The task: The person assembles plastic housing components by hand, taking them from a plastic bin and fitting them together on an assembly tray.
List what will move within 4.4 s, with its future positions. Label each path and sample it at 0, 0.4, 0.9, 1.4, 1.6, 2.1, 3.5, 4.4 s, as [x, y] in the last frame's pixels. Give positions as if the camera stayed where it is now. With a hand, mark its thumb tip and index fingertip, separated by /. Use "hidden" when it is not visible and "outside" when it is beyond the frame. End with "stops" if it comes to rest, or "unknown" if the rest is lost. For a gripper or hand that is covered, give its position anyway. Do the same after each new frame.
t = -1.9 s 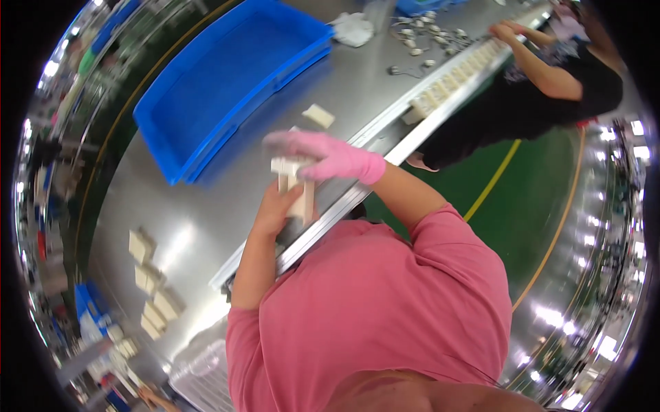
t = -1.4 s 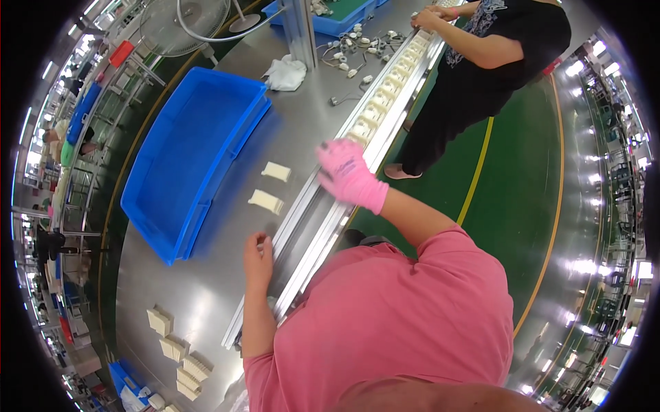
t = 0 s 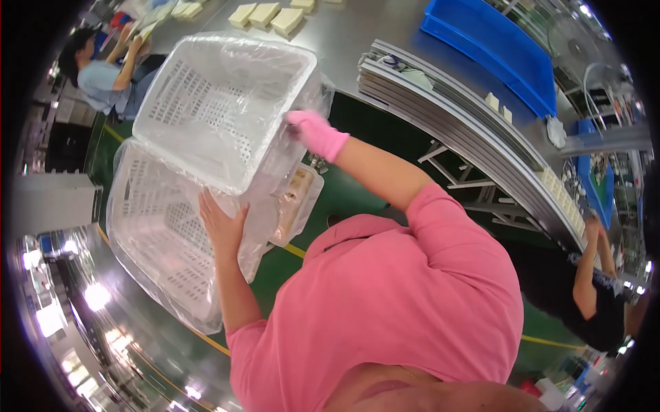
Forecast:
empty white lined basket: [222, 111] [235, 105] [371, 160] [447, 249] [445, 255] [430, 236] [430, 228] [430, 228]
empty white lined basket: [175, 235] [175, 233] [176, 225] [183, 225] [189, 229] stops
white basket full of cream housings: [294, 203] [294, 203] [294, 203] [294, 203] [294, 203] [294, 203] [280, 168] [325, 177]
clear plastic liner bag: hidden hidden hidden hidden hidden [256, 176] [256, 176] [324, 207]
left hand: [244, 204]/[209, 187] [249, 212]/[236, 213] [243, 207]/[228, 201] [250, 205]/[226, 190] [308, 232]/[302, 213] [307, 263]/[301, 251] [290, 170]/[281, 167] [300, 203]/[291, 188]
right hand: [289, 123]/[285, 127] [276, 113]/[279, 112] [420, 192]/[415, 195] [456, 265]/[455, 257] [440, 255]/[442, 249] [449, 268]/[449, 266] [296, 216]/[300, 213] [381, 202]/[382, 203]

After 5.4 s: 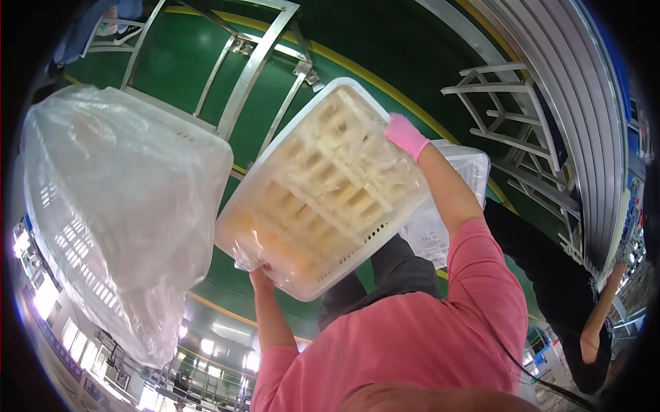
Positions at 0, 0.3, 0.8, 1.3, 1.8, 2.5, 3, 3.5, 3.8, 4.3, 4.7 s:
empty white lined basket: [119, 211] [119, 211] [119, 211] [119, 211] [119, 211] [119, 211] [119, 211] [108, 190] [98, 199] stops
white basket full of cream housings: [325, 191] [322, 232] [375, 273] [472, 293] [461, 148] outside [131, 9] [120, 11] outside [156, 9] [156, 9]
clear plastic liner bag: [322, 191] [318, 230] [376, 277] [479, 327] [524, 298] hidden hidden hidden hidden hidden hidden
left hand: [258, 256]/[258, 254] [253, 289]/[251, 282] [255, 265]/[257, 262] [361, 163]/[346, 176] unknown
right hand: [385, 125]/[386, 120] [382, 172]/[383, 160] [499, 274]/[497, 253] [545, 313]/[546, 295] [566, 282]/[563, 257] outside outside outside outside [446, 138]/[438, 133] [428, 269]/[431, 274]

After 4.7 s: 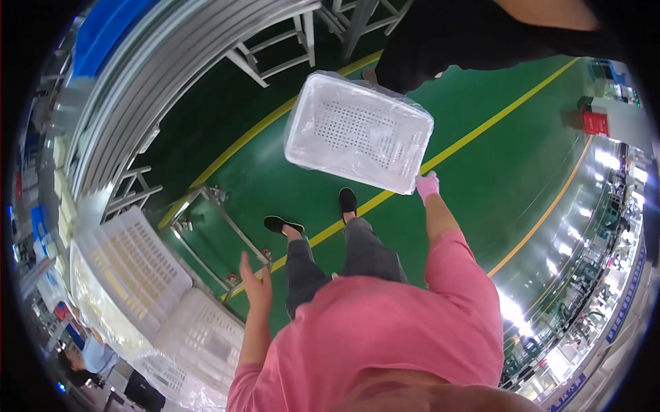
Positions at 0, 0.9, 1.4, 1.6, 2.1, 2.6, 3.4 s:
empty white lined basket: [358, 132] [332, 137] [234, 224] [214, 256] [220, 247] [162, 275] hidden
clear plastic liner bag: [108, 321] [108, 321] [108, 321] [108, 321] [108, 321] [108, 321] [87, 310]
left hand: [263, 273]/[243, 259] [301, 296]/[296, 296] [315, 313]/[319, 316] [311, 323]/[315, 326] [298, 320]/[301, 319] [179, 294]/[168, 285] [111, 307]/[112, 305]
right hand: [415, 175]/[428, 172] [391, 168]/[391, 166] [308, 210]/[303, 199] [262, 235]/[260, 228] [252, 249]/[249, 244] [225, 192]/[225, 190] [67, 240]/[66, 239]

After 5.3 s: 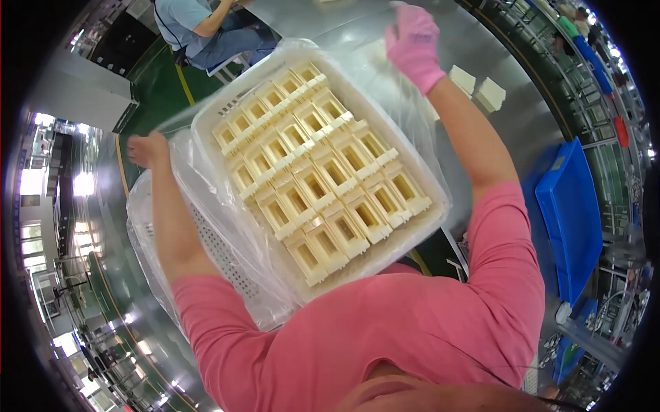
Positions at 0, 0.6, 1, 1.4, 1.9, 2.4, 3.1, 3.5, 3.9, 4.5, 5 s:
clear plastic liner bag: [299, 175] [231, 198] [451, 181] stops
row of cream plastic housings: [268, 106] [268, 106] [268, 106] [272, 104] [274, 105] [271, 107] [248, 88] [435, 89] [563, 234] [528, 232] [535, 245]
left hand: [162, 136]/[153, 135] [206, 107]/[201, 122] [228, 103]/[221, 106] [256, 118]/[241, 127] [250, 105]/[246, 116] [254, 107]/[244, 120] [231, 94]/[211, 98] [348, 55]/[330, 31] [536, 174]/[524, 148] [505, 179]/[497, 177] [502, 177]/[499, 177]
right hand: [384, 39]/[384, 28] [315, 48]/[310, 63] [288, 54]/[295, 50] [288, 84]/[297, 78] [291, 83]/[300, 79] [291, 86]/[297, 84] [283, 70]/[292, 46] [436, 83]/[455, 55] [552, 228]/[555, 217] [519, 243]/[517, 237] [524, 257]/[526, 254]

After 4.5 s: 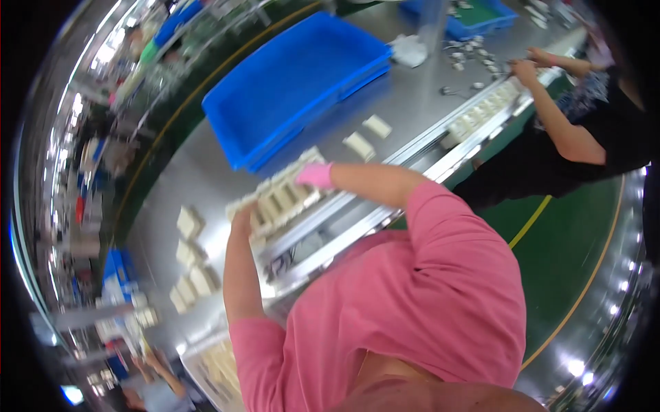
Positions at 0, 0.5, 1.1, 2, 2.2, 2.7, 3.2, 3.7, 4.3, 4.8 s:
cream plastic housing frame: hidden hidden [304, 176] [331, 151] [326, 149] [328, 147] [345, 161] [453, 137] hidden hidden
cream plastic housing frame: hidden hidden hidden hidden hidden hidden hidden [330, 174] [318, 157] [328, 146]
flat cream insert: [377, 126] [377, 126] [377, 126] [336, 154] [330, 153] [331, 153] hidden hidden hidden hidden
flat cream insert: hidden hidden hidden hidden hidden hidden hidden [364, 148] [355, 139] [337, 152]
left hand: [257, 194]/[260, 196] [249, 209]/[252, 206] [302, 169]/[299, 169] [325, 153]/[330, 147] [319, 155]/[320, 143] [320, 154]/[323, 143] [347, 157]/[349, 151] [320, 160]/[316, 150] [312, 152]/[317, 152] [324, 150]/[324, 139]
right hand: [307, 184]/[303, 183] [327, 166]/[324, 164] [331, 166]/[315, 163] [338, 151]/[339, 142] [337, 155]/[335, 136] [337, 156]/[334, 137] [357, 151]/[343, 121] [413, 144]/[416, 127] [356, 140]/[360, 133] [344, 158]/[341, 136]

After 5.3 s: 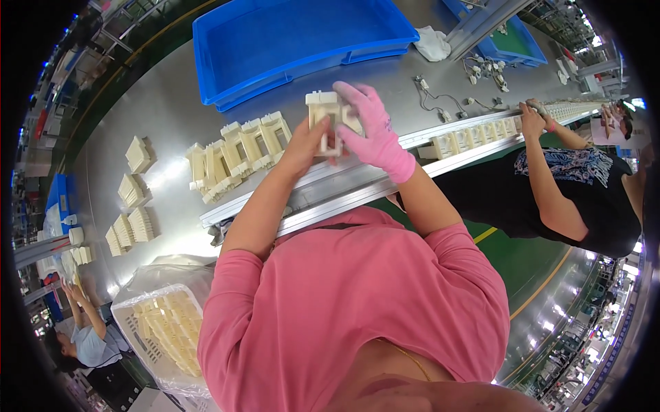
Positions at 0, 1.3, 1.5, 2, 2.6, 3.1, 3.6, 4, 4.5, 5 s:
cream plastic housing frame: [325, 124] [426, 150] [426, 150] [426, 150] hidden hidden hidden hidden hidden hidden
cream plastic housing frame: [276, 134] [309, 109] [302, 108] [311, 111] [365, 171] [403, 159] [403, 159] hidden hidden hidden
cream plastic housing frame: hidden [277, 131] [277, 131] [277, 131] [277, 131] [307, 105] [282, 121] [295, 107] [293, 123] hidden
flat cream insert: [352, 118] [319, 119] [310, 117] [312, 118] hidden hidden hidden hidden hidden hidden
flat cream insert: hidden hidden hidden hidden [349, 120] [349, 122] [328, 112] [310, 118] hidden hidden
left hand: [330, 121]/[335, 117] [300, 107]/[304, 104] [292, 107]/[302, 104] [306, 111]/[312, 104] [313, 128]/[312, 114] [292, 98]/[296, 82] [287, 108]/[287, 106] [295, 106]/[305, 97] [318, 114]/[320, 107] [284, 144]/[299, 130]
right hand: [340, 123]/[338, 88] [322, 118]/[328, 121] [316, 119]/[319, 105] [319, 130]/[314, 102] [363, 162]/[362, 148] [348, 117]/[352, 106] [331, 111]/[337, 110] [313, 122]/[319, 95] [336, 118]/[327, 87] [348, 160]/[353, 148]

